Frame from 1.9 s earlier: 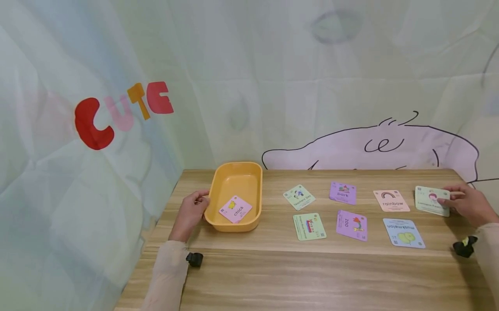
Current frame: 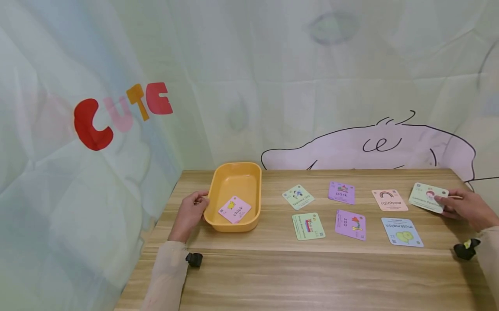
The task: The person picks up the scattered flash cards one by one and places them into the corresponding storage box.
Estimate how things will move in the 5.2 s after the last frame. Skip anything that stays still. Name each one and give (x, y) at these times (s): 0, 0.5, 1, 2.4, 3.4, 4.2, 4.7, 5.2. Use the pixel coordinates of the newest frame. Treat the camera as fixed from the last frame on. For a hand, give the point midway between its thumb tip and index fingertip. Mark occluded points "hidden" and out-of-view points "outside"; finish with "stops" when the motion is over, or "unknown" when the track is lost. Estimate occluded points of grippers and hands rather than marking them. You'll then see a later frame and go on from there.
green Lantern Festival flash card: (428, 196) (427, 195) (422, 192) (389, 178) (355, 171) (330, 169) (314, 171) (299, 174)

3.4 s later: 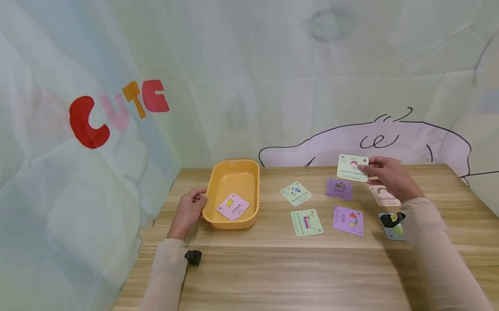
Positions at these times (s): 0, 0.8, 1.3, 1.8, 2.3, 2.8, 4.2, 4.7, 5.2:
green Lantern Festival flash card: (352, 168) (328, 166) (312, 168) (297, 171) (286, 174) (276, 178) (254, 185) (248, 187) (243, 191)
right hand: (349, 166) (325, 164) (308, 166) (295, 168) (283, 171) (273, 173) (251, 180) (246, 183) (240, 187)

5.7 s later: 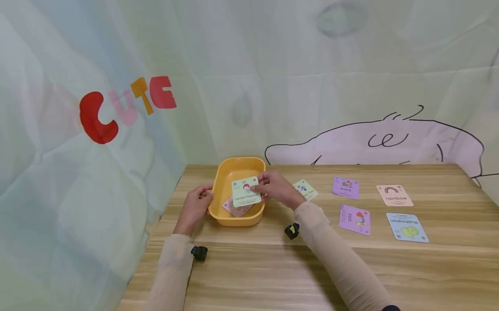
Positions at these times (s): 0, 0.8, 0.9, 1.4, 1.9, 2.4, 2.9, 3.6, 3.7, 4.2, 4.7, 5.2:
green Lantern Festival flash card: (246, 192) (242, 195) (241, 196) (241, 195) (240, 195) (240, 195) (240, 194) (242, 195) (240, 194) (244, 208) stops

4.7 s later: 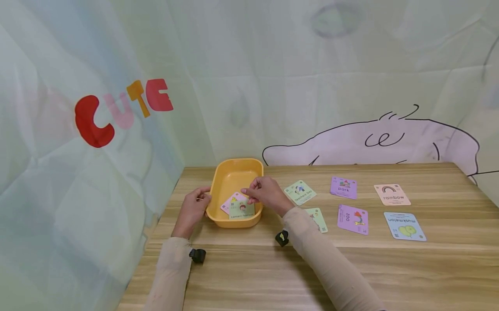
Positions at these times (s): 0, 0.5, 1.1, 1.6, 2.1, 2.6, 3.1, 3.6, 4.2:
right hand: (237, 191) (237, 190) (236, 189) (244, 189) (255, 186) (268, 186) (290, 183) (309, 182) (333, 183)

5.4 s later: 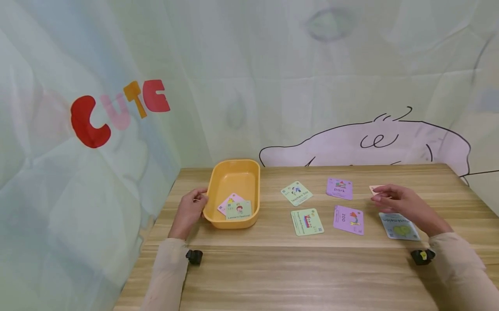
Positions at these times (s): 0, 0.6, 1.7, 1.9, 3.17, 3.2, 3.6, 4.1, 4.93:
peach rainbow flash card: (374, 190) (374, 190) (374, 190) (374, 190) (392, 200) stops
right hand: (362, 194) (373, 199) (376, 203) (377, 204) (382, 213) (382, 213) (383, 216) (384, 217) (388, 219)

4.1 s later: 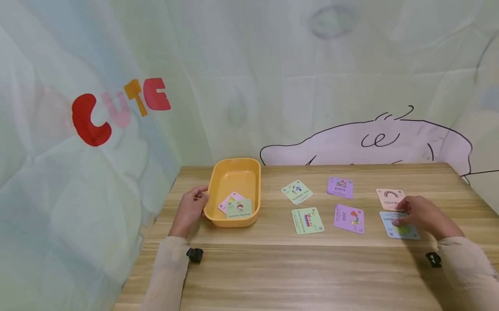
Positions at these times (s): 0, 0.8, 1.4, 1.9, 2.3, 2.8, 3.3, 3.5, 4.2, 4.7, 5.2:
blue muskmelon flash card: (399, 225) (399, 225) (399, 225) (399, 225) (399, 225) (400, 225) (400, 224) (401, 224) (401, 221) (401, 217) (399, 214)
right hand: (384, 216) (388, 218) (389, 219) (390, 220) (390, 220) (391, 220) (391, 217) (392, 217) (393, 214) (394, 208) (392, 207)

